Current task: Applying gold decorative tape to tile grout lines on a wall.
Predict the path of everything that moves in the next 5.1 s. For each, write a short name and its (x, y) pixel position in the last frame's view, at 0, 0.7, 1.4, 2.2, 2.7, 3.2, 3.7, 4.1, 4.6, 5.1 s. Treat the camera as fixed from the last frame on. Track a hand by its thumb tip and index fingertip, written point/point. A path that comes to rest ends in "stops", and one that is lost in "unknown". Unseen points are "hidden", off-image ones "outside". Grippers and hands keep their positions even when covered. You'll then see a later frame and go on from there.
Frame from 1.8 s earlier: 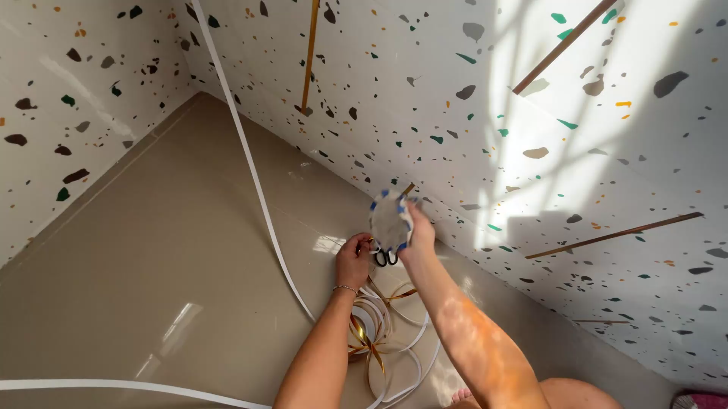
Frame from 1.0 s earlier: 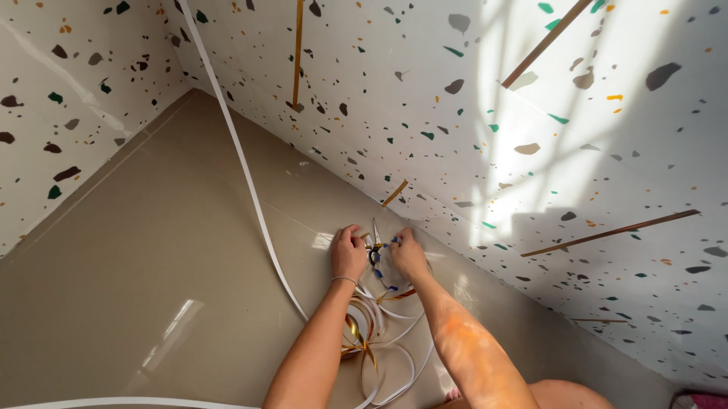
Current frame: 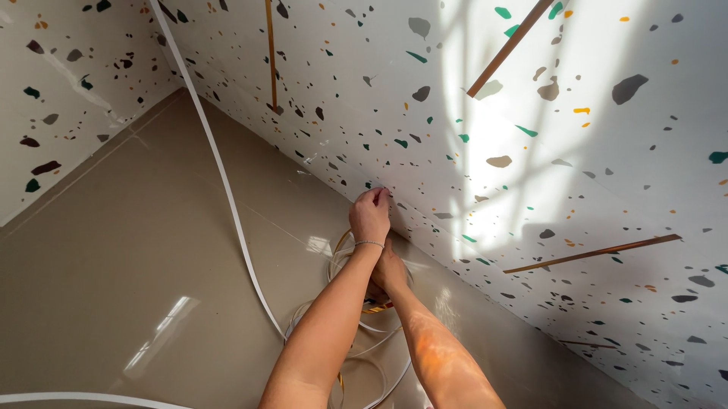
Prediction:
short gold tape strip: (384, 193) (381, 193) hidden hidden (383, 199) (380, 203) (376, 207) (374, 209) (363, 218) (366, 221)
left hand: (385, 190)/(382, 191) (383, 190)/(380, 192) (383, 192)/(381, 197) (388, 191)/(385, 196) (377, 206)/(377, 209) (387, 191)/(385, 201) (390, 195)/(391, 202) (364, 212)/(367, 216) (349, 226)/(354, 225) (353, 233)/(355, 231)
right hand: (364, 256)/(383, 245) (367, 255)/(383, 248) (366, 255)/(382, 247) (370, 255)/(384, 243) (373, 256)/(383, 249) (370, 254)/(384, 250) (375, 251)/(386, 249) (376, 255)/(382, 246) stops

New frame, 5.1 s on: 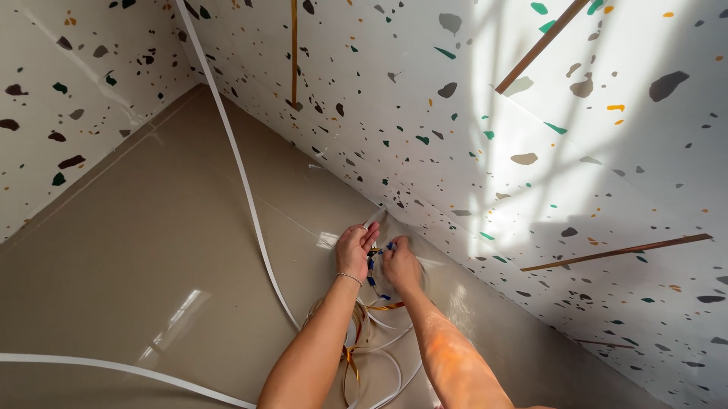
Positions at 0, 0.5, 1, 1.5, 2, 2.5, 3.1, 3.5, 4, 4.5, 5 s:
grey cloth with blue-patterned edge: (379, 275) (377, 274) (375, 272) (375, 273) (378, 275) (377, 273) (372, 219) (373, 224) (383, 210) (375, 219) (375, 203)
short gold tape strip: (374, 217) (379, 209) (392, 195) (392, 195) (395, 194) (388, 191) stops
left hand: (361, 229)/(363, 226) (373, 211)/(376, 210) (386, 193)/(389, 195) (386, 194)/(389, 195) (392, 192)/(395, 194) (340, 216)/(341, 220) (328, 231)/(327, 231) stops
right hand: (390, 250)/(396, 241) (388, 247)/(394, 239) (385, 247)/(392, 240) (385, 249)/(392, 240) (386, 250)/(393, 242) (389, 249)/(397, 241) (385, 197)/(384, 199) (384, 199)/(390, 215) (396, 184)/(398, 204) (381, 196)/(388, 216) (392, 181)/(391, 199)

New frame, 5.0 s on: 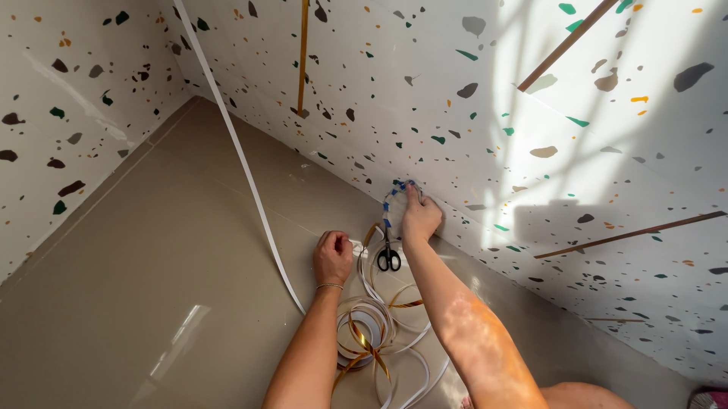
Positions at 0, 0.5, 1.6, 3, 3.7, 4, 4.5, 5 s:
grey cloth with blue-patterned edge: (395, 209) (392, 224) (382, 226) (387, 225) (379, 230) (385, 225) (405, 210) (477, 313)
black-handled scissors: (388, 254) (388, 254) (385, 256) (405, 277) stops
left hand: (345, 239)/(345, 238) (347, 236)/(347, 235) (343, 236)/(342, 235) (350, 242)/(350, 240) (347, 243)/(347, 242) (349, 247)/(348, 246) (347, 246)/(347, 246) (359, 248)/(348, 239)
right hand: (411, 185)/(411, 203) (396, 203)/(408, 220) (388, 203)/(396, 210) (397, 205)/(402, 209) (387, 213)/(387, 214) (397, 209)/(400, 211) (419, 193)/(423, 192) (482, 282)/(475, 282)

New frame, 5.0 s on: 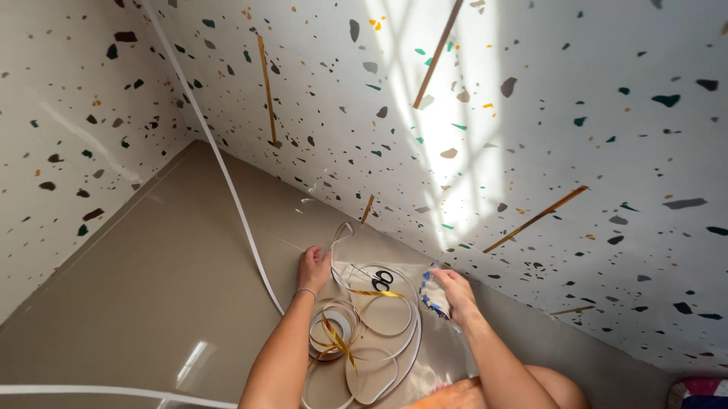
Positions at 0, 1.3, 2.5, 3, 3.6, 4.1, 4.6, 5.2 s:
grey cloth with blue-patterned edge: (435, 297) (419, 326) (418, 285) (414, 292) (410, 353) (402, 327) (367, 314) (368, 313)
roll of gold tape: (332, 329) (258, 302) (228, 289) stops
long gold tape strip with white backing: (379, 293) (342, 285) (364, 265) (352, 269) (335, 289) (319, 280) (328, 279) (333, 295)
left hand: (329, 251)/(319, 245) (290, 296)/(291, 279) (332, 278)/(342, 282) (315, 285)/(309, 269) (291, 251)/(303, 252) (315, 255)/(323, 251) (317, 267)/(317, 258) (344, 274)/(333, 241)
right hand: (436, 269)/(431, 270) (401, 303)/(410, 302) (432, 246)/(425, 256) (425, 252)/(419, 255) (374, 353)/(374, 346) (384, 295)/(381, 270) (359, 277)/(353, 279) (365, 257)/(369, 275)

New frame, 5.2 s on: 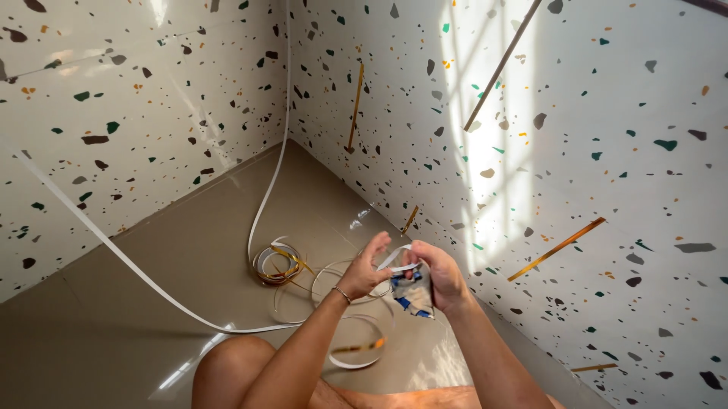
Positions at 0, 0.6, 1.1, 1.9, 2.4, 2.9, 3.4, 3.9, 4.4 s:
grey cloth with blue-patterned edge: (413, 293) (410, 302) (399, 306) (393, 297) (356, 318) (335, 334) (329, 339) (302, 306) (291, 286)
long gold tape strip with white backing: (381, 278) (374, 273) (383, 267) (390, 293) (336, 321) (285, 341) (272, 337) (246, 267) (249, 262)
left hand: (391, 267)/(387, 237) (371, 224)/(398, 225) (391, 216)/(426, 234) (329, 235)/(324, 240) (318, 310)/(336, 271) (285, 282)/(284, 285) (268, 271)/(263, 282) (232, 279)/(218, 275) (233, 227)/(242, 218)
right hand: (420, 245)/(420, 261) (390, 257)/(380, 261) (383, 267)/(379, 267) (377, 256)/(377, 256) (333, 279)/(334, 274) (304, 314)/(302, 309) (286, 309)/(283, 303) (253, 249)/(261, 250) (255, 240)/(254, 232)

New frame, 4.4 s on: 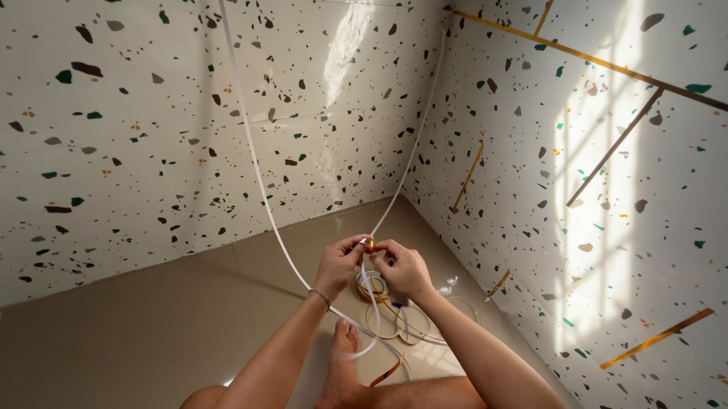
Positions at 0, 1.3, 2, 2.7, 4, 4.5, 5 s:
grey cloth with blue-patterned edge: (398, 300) (395, 266) (414, 69) outside outside outside outside
long gold tape strip with white backing: (370, 273) (391, 256) (402, 104) (418, 1) outside outside outside
left hand: (365, 244)/(371, 240) (382, 218)/(384, 213) (415, 15)/(424, 13) outside outside outside outside
right hand: (380, 256)/(380, 251) (387, 223)/(381, 223) (427, 21)/(426, 8) outside outside outside outside

